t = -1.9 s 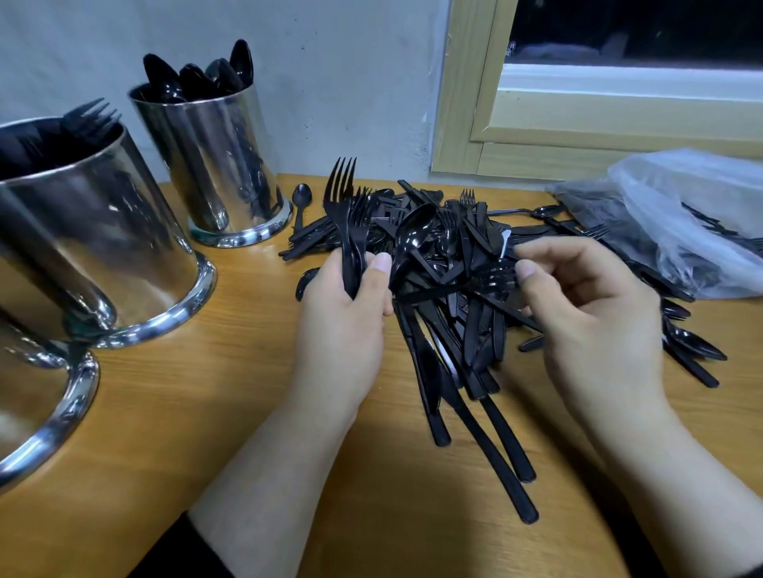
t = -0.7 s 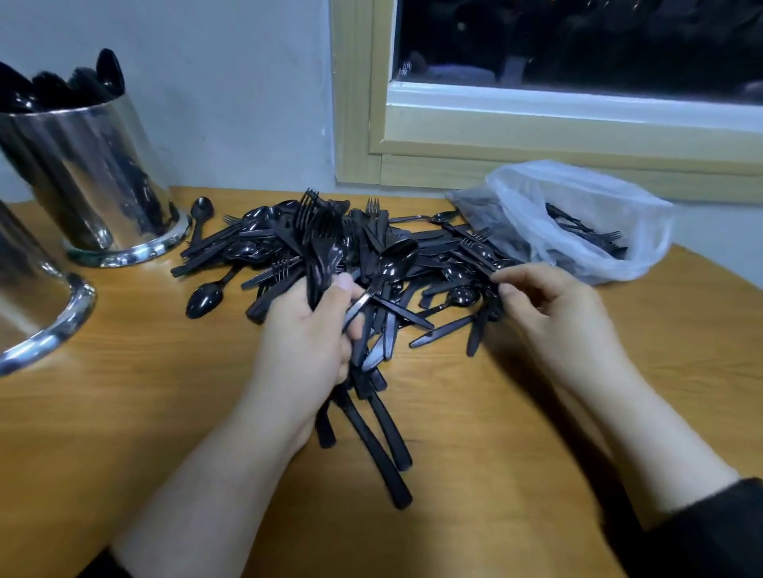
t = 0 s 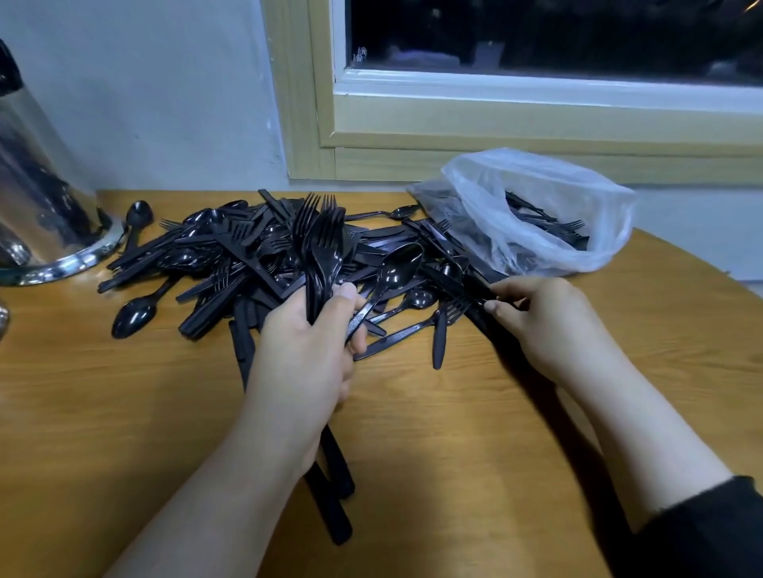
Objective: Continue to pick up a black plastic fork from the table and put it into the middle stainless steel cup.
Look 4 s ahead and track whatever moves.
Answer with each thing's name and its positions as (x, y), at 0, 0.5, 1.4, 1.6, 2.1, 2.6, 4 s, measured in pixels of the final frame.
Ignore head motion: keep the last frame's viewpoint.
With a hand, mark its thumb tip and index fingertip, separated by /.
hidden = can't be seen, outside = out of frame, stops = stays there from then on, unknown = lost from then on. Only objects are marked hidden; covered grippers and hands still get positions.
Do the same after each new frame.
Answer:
bunch of black plastic forks: (321, 260) (314, 258) (358, 277) (368, 278) (340, 269) (315, 261) (329, 267)
black plastic spoon: (381, 288) (378, 266) hidden hidden (395, 277) (367, 263) hidden
black plastic spoon: (459, 288) (462, 256) (433, 271) (429, 282) (398, 275) (370, 261) hidden
black plastic spoon: (487, 319) (487, 319) (487, 319) (487, 319) (478, 303) (448, 301) (379, 267)
left hand: (339, 284)/(357, 304) (352, 291)/(360, 312) (379, 300)/(392, 312) (397, 315)/(405, 309) (368, 304)/(375, 298) (344, 287)/(354, 282) (355, 296)/(366, 327)
right hand: (486, 302)/(482, 289) (520, 238)/(527, 229) (474, 260)/(472, 269) (498, 250)/(492, 258) (506, 327)/(518, 329) (499, 277)/(492, 270) (449, 280)/(436, 273)

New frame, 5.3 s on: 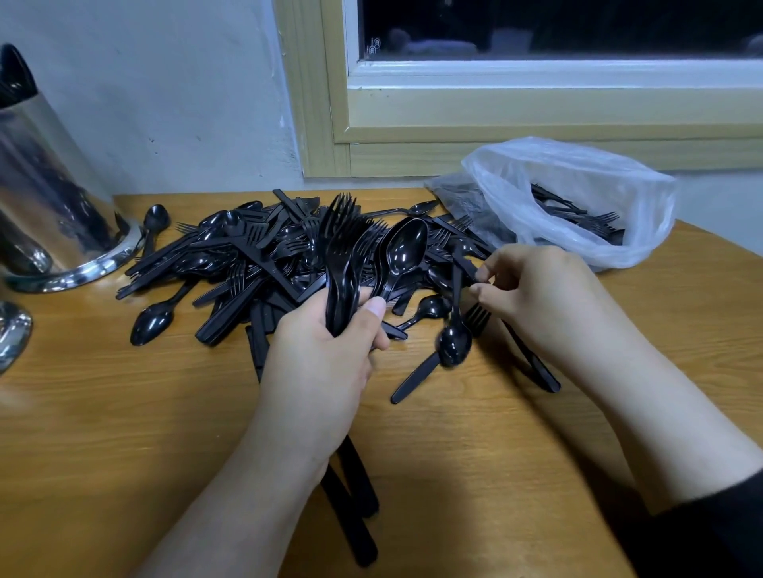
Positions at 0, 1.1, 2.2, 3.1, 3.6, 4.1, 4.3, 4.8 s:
bunch of black plastic forks: (342, 268) (323, 265) (337, 268) (396, 290) (337, 267) (332, 261) (332, 261) (345, 272)
black plastic spoon: hidden (387, 277) (383, 250) hidden hidden hidden hidden hidden
black plastic spoon: (454, 322) hidden (440, 355) (446, 287) (383, 261) (376, 251) (376, 251) (384, 263)
black plastic fork: (432, 364) (432, 364) (432, 364) (432, 364) (433, 345) (426, 334) (427, 327) (406, 329)
left hand: (371, 299)/(382, 319) (358, 292)/(376, 293) (364, 290)/(387, 299) (430, 321)/(437, 347) (369, 294)/(386, 310) (360, 285)/(375, 276) (360, 285)/(375, 277) (368, 296)/(383, 302)
right hand: (472, 287)/(482, 288) (395, 303)/(390, 317) (480, 336)/(490, 325) (461, 263)/(458, 258) (454, 324)/(459, 307) (446, 335)/(463, 327) (451, 339)/(463, 328) (447, 299)/(446, 295)

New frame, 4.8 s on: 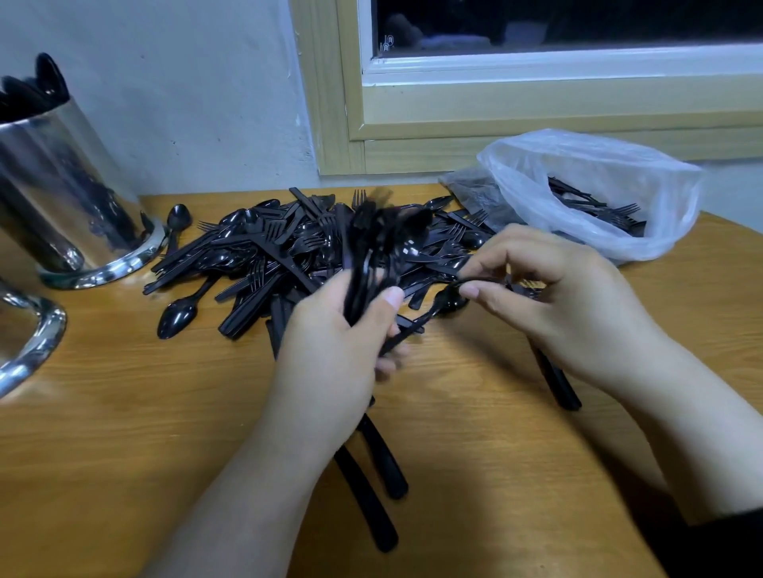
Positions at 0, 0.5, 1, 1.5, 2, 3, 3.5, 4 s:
bunch of black plastic forks: (364, 265) (404, 286) (346, 262) (346, 260) (332, 251) (346, 254) stops
black plastic spoon: (402, 256) (410, 268) (417, 280) (417, 273) hidden hidden hidden hidden
black plastic fork: (427, 317) (436, 292) (372, 274) (369, 268) (347, 254) (363, 267) stops
black plastic spoon: (436, 309) (436, 309) (436, 309) (438, 322) (438, 311) (399, 260) (402, 263) (398, 257)
left hand: (387, 288)/(401, 293) (442, 312)/(437, 347) (381, 287)/(387, 303) (382, 280)/(388, 293) (369, 278)/(373, 289) (382, 283)/(382, 280) (380, 284)/(377, 282) (376, 279)/(373, 277)
right hand: (465, 291)/(463, 287) (443, 276)/(446, 259) (473, 263)/(466, 262) (468, 304)/(451, 297) (495, 264)/(476, 245) (489, 262)/(475, 240) (468, 271)/(455, 254) (489, 243)/(471, 230)

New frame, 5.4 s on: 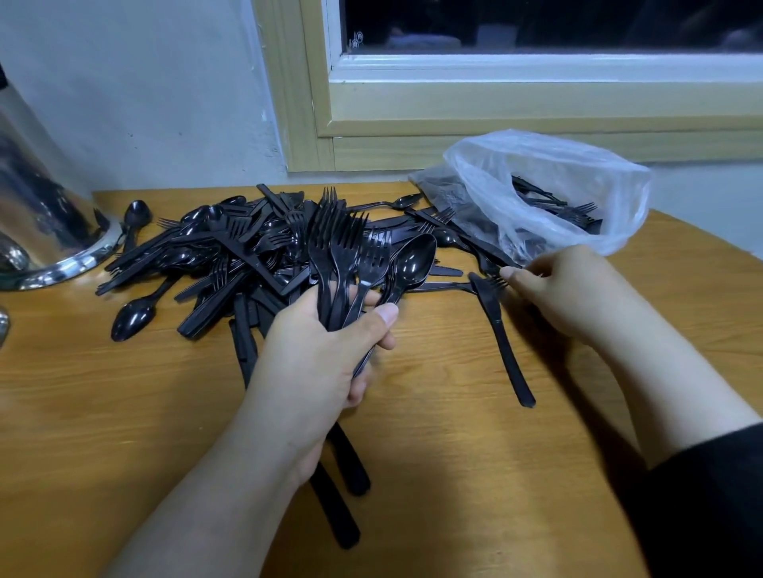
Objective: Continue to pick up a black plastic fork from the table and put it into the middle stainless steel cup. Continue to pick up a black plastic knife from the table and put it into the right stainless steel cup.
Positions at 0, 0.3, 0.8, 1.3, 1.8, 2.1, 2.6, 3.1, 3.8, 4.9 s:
bunch of black plastic forks: (339, 268) (330, 265) (330, 263) (310, 258) (331, 266) (355, 278) (360, 278) (292, 250) hidden outside
black plastic spoon: (402, 277) (396, 269) (395, 269) (366, 254) hidden hidden hidden hidden hidden hidden
bunch of black plastic spoons: (405, 272) (398, 266) (397, 265) (369, 250) (390, 262) (423, 283) (423, 286) (357, 250) outside outside
black plastic fork: (459, 286) (457, 286) (448, 295) (466, 244) (401, 300) (399, 318) (384, 289) hidden hidden hidden
left hand: (381, 302)/(379, 296) (375, 299)/(371, 289) (373, 294)/(367, 285) (351, 283)/(341, 275) (379, 295)/(376, 284) (387, 295)/(400, 313) (395, 305)/(401, 315) (291, 256)/(308, 271) unknown
right hand: (501, 270)/(522, 298) (500, 271)/(513, 285) (494, 272)/(514, 288) (539, 177)/(544, 176) (442, 233)/(441, 239) (432, 236)/(428, 240) (425, 241)/(418, 231) (353, 199)/(342, 187) outside unknown

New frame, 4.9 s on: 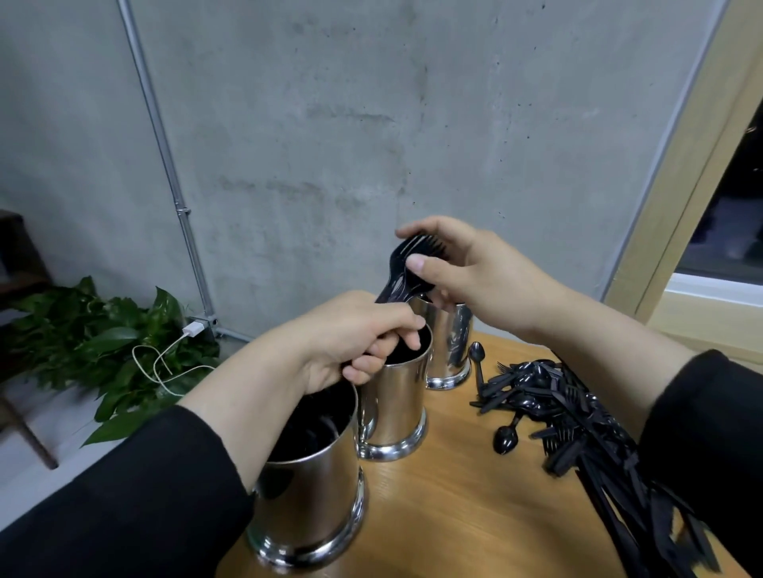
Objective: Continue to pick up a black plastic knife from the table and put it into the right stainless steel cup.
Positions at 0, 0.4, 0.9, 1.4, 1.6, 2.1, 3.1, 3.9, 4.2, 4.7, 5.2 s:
bunch of black plastic forks: (408, 272) (411, 268) (389, 325) (389, 325) (389, 325) (389, 325) hidden hidden hidden hidden hidden
black plastic knife: outside outside outside outside outside (740, 560) (755, 524) (599, 457) (610, 453) (670, 473) (619, 458)
black plastic knife: hidden hidden hidden hidden hidden hidden hidden (666, 508) (685, 506) (696, 484) (615, 456)
left hand: (421, 322)/(412, 344) (380, 283)/(376, 264) (360, 304)/(376, 287) (589, 523)/(539, 454) outside/(601, 484) (643, 512)/(629, 484) (696, 513)/(661, 545) (585, 452)/(611, 458) (599, 458)/(623, 452) (668, 489)/(699, 519) (617, 466)/(643, 471)
right hand: (411, 260)/(398, 236) (421, 239)/(417, 234) (451, 294)/(446, 281) outside/(742, 561) outside/(737, 567) (753, 576)/(749, 549) outside (696, 515)/(661, 491) (712, 494)/(691, 473) (703, 500)/(695, 504) (673, 507)/(703, 541)

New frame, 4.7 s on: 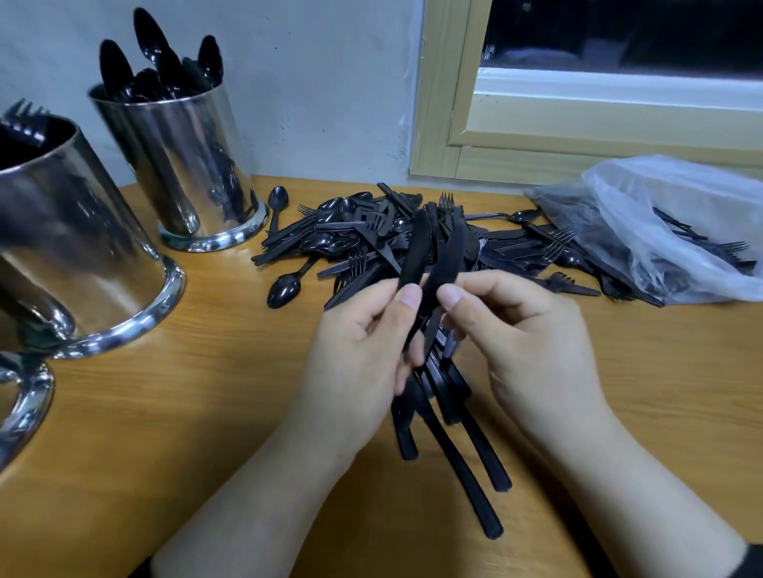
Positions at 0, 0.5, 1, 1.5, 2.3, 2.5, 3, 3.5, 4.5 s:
black plastic knife: (414, 268) (363, 267) (358, 266) (367, 276) (347, 276) (357, 280) (354, 274) (366, 279) (367, 276)
black plastic knife: (444, 274) (365, 267) (359, 266) (368, 276) (349, 276) (358, 280) (354, 275) (366, 280) (371, 277)
black plastic fork: hidden (469, 302) (492, 312) (401, 293) (381, 270) (400, 266) (404, 262) (419, 263) (408, 253)
black plastic knife: hidden hidden hidden hidden (426, 269) (375, 298) (377, 305) (391, 275) (387, 265)
black plastic fork: hidden hidden hidden (540, 298) (540, 298) (540, 298) (539, 308) (539, 315) (454, 275)
left hand: (411, 289)/(443, 315) (368, 279)/(398, 278) (370, 282)/(391, 297) (401, 299)/(420, 316) (376, 288)/(399, 287) (400, 281)/(421, 308) (386, 283)/(403, 326) (405, 284)/(423, 333) (395, 281)/(417, 329)
right hand: (448, 291)/(441, 300) (454, 315)/(481, 342) (493, 316)/(500, 343) (414, 338)/(430, 361) (433, 306)/(440, 319) (390, 338)/(401, 367) (550, 292)/(551, 277) (546, 294)/(551, 288) (460, 269)/(431, 298)

